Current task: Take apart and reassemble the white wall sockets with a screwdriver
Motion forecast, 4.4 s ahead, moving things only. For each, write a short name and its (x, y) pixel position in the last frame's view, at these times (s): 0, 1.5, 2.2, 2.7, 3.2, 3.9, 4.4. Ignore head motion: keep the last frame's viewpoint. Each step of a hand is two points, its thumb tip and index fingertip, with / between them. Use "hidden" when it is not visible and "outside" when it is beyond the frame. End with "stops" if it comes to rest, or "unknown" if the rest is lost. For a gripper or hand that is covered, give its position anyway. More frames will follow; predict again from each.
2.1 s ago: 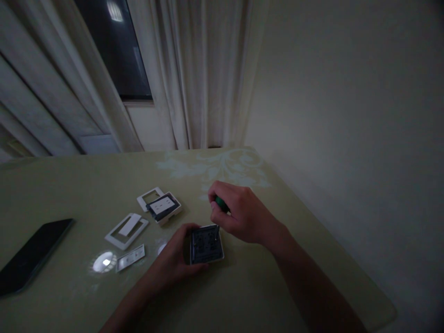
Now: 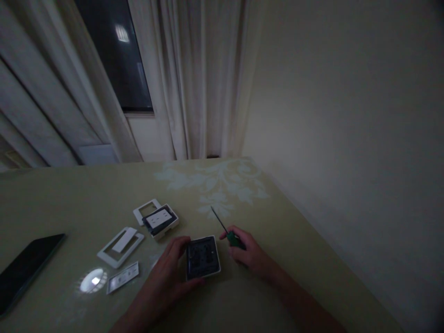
green-handled screwdriver: (230, 235) (224, 249) (225, 248) (224, 249) (225, 248) (239, 226) (222, 222)
black socket module: (203, 257) (214, 271) (214, 272) (214, 273) (213, 271) (206, 260) (210, 258)
white socket back box: (204, 260) (214, 274) (214, 275) (214, 276) (214, 275) (206, 263) (211, 261)
left hand: (197, 275)/(192, 242) (207, 293)/(207, 252) (208, 297)/(208, 255) (212, 300)/(212, 256) (208, 298)/(207, 254) (204, 282)/(199, 244) (207, 279)/(203, 241)
right hand: (227, 255)/(221, 238) (224, 301)/(220, 249) (226, 307)/(221, 248) (228, 312)/(221, 248) (226, 308)/(220, 247) (240, 235)/(235, 219) (206, 218)/(217, 191)

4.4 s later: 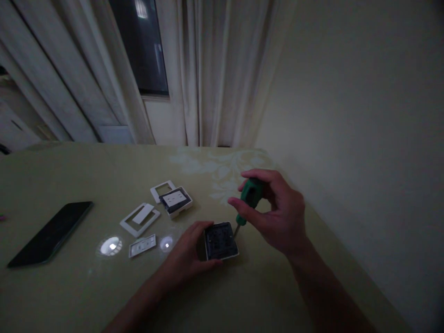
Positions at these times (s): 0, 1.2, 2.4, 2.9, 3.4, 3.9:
green-handled screwdriver: (246, 207) (222, 209) (222, 211) (221, 215) (221, 213) (217, 212)
black socket module: (221, 240) (223, 247) hidden (222, 248) stops
right hand: (230, 202)/(242, 176) (208, 216)/(213, 193) (209, 217)/(211, 196) (214, 221)/(202, 199) (219, 218)/(209, 192) (215, 220)/(203, 191)

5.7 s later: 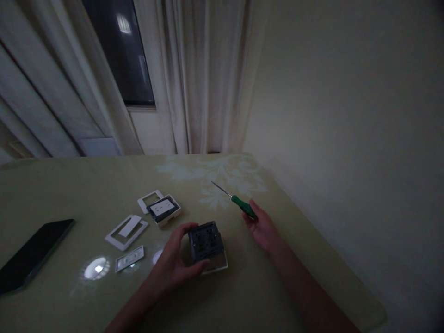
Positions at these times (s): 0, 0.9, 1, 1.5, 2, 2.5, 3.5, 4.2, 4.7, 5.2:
green-handled screwdriver: (237, 201) (234, 225) (235, 224) (233, 224) (232, 227) (233, 226) (236, 224) (233, 225) stops
left hand: (201, 257)/(195, 226) (206, 256)/(196, 222) (205, 252)/(195, 220) (197, 235)/(193, 221) (195, 237)/(196, 238) (196, 234)/(198, 226) (197, 238)/(197, 243) (198, 235)/(197, 236) (198, 235)/(198, 239) (197, 235)/(198, 242)
right hand: (246, 200)/(246, 204) (218, 233)/(223, 230) (219, 231)/(224, 229) (216, 230)/(223, 229) (215, 232)/(222, 232) (217, 233)/(223, 233) (222, 231)/(225, 230) (214, 241)/(221, 229) (213, 238)/(220, 232) (217, 235)/(220, 227)

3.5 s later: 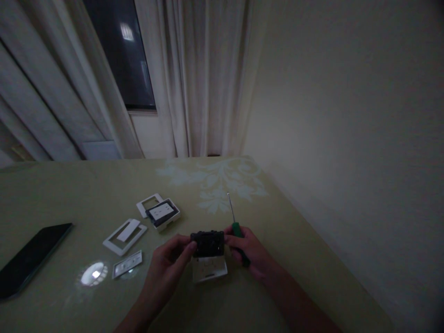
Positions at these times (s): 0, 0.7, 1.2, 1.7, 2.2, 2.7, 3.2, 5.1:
green-handled screwdriver: (236, 228) (233, 230) (233, 231) (233, 232) (230, 238) (238, 226) (247, 222) (235, 231)
black socket module: (207, 243) (204, 241) (205, 241) (205, 240) (206, 245) (202, 241) (200, 256) (200, 255)
left hand: (196, 243)/(196, 248) (197, 240)/(196, 241) (197, 239)/(197, 244) (197, 239)/(197, 247) (199, 242)/(199, 250) (196, 243)/(191, 253) (195, 244)/(186, 260) (120, 237)/(121, 238)
right hand: (222, 236)/(225, 235) (213, 246)/(221, 234) (212, 243)/(220, 236) (216, 240)/(220, 231) (215, 245)/(216, 244) (219, 235)/(224, 238) (230, 221)/(236, 226) (221, 235)/(223, 242)

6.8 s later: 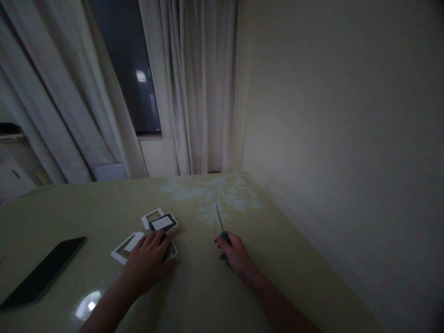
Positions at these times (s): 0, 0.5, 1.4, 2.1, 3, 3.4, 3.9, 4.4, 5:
green-handled screwdriver: (224, 236) (224, 235) (218, 244) (232, 242) (236, 240) (232, 234) (228, 233) (218, 232) (216, 231)
black socket module: (164, 250) (136, 242) (133, 247) (131, 237) (195, 251) (200, 263) (200, 255) (207, 249) (206, 246)
white socket back box: (169, 253) (149, 249) (140, 253) (143, 240) (202, 252) (206, 259) stops
left hand: (170, 255)/(173, 235) (150, 257)/(160, 238) (223, 270)/(221, 238) (155, 238)/(151, 242) (216, 270)/(220, 274) (195, 245)/(194, 255) (196, 244)/(191, 263) (199, 245)/(198, 251) (204, 245)/(201, 238)
right hand: (215, 236)/(216, 242) (214, 235)/(215, 242) (213, 235)/(215, 235) (227, 224)/(233, 231) (234, 227)/(232, 225) (230, 229)/(229, 226) (228, 228)/(225, 226) (215, 247)/(217, 242) (212, 254)/(216, 238)

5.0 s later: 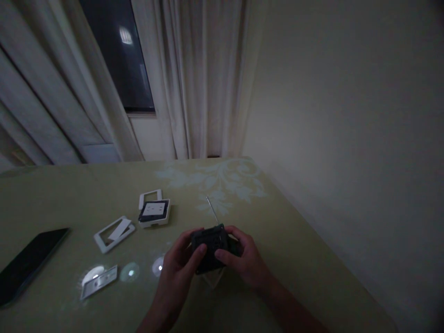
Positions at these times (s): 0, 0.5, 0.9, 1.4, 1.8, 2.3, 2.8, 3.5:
green-handled screwdriver: (220, 225) (222, 226) (221, 213) (227, 221) (224, 225) (231, 226) (226, 228) (227, 226)
black socket module: (211, 249) (209, 247) (223, 236) (221, 246) (218, 250) (216, 250) (219, 255) (219, 257)
white socket back box: (213, 276) (213, 276) (214, 264) (210, 260) (213, 259) (215, 257) (220, 258) (219, 259)
left hand: (207, 244)/(203, 232) (211, 250)/(205, 232) (204, 246)/(204, 231) (216, 278)/(201, 221) (216, 275)/(214, 232) (219, 277)/(213, 232) (216, 281)/(216, 233) (215, 282)/(217, 236)
right hand: (216, 252)/(219, 231) (218, 252)/(220, 230) (231, 234)/(226, 222) (227, 248)/(225, 227) (223, 251)/(221, 230) (229, 243)/(225, 231) (225, 285)/(219, 233) (229, 286)/(220, 236)

